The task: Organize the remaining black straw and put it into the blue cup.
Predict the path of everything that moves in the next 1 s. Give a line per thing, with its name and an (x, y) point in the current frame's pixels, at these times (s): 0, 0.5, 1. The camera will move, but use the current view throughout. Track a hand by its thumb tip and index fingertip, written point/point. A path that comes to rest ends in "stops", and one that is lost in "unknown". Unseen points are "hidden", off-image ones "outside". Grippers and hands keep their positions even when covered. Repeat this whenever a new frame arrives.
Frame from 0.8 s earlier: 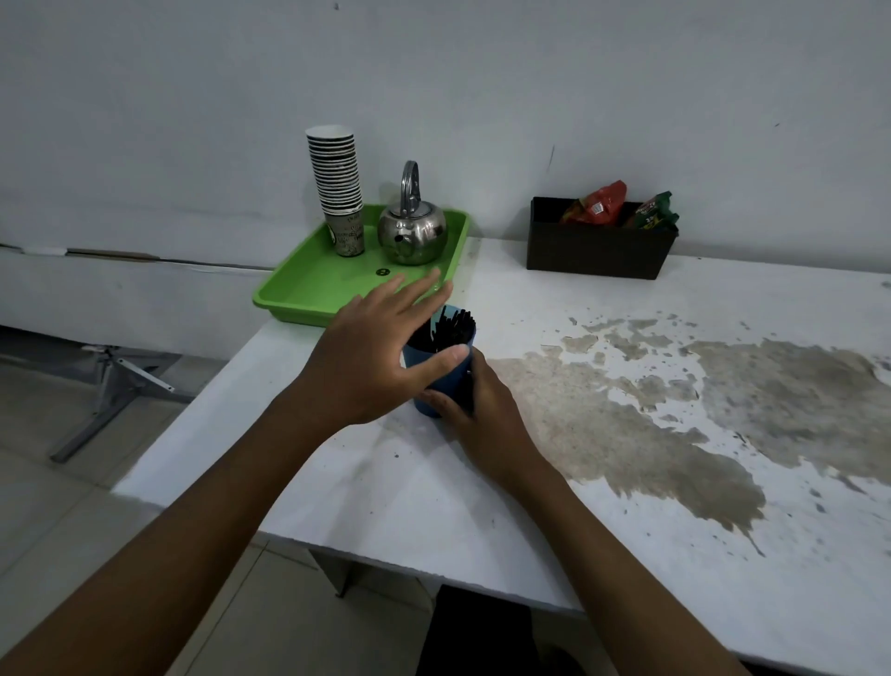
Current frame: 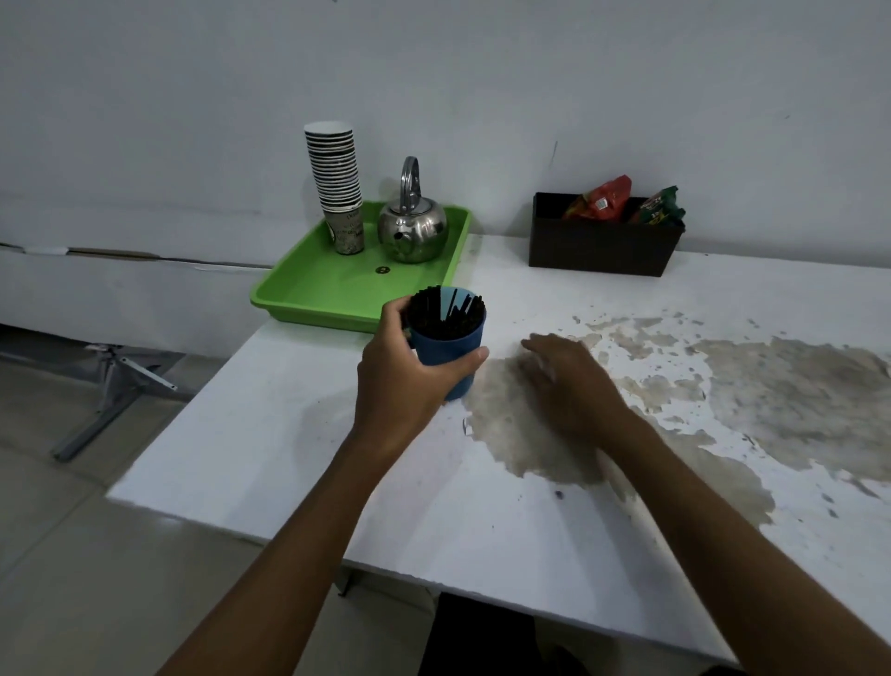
blue cup of black straws: (447, 343) (492, 243) (500, 220)
left hand: (487, 352)/(426, 302) (525, 240)/(493, 220) (526, 217)/(485, 197)
right hand: (530, 362)/(523, 351) (579, 328)/(578, 315) (580, 324)/(589, 296)

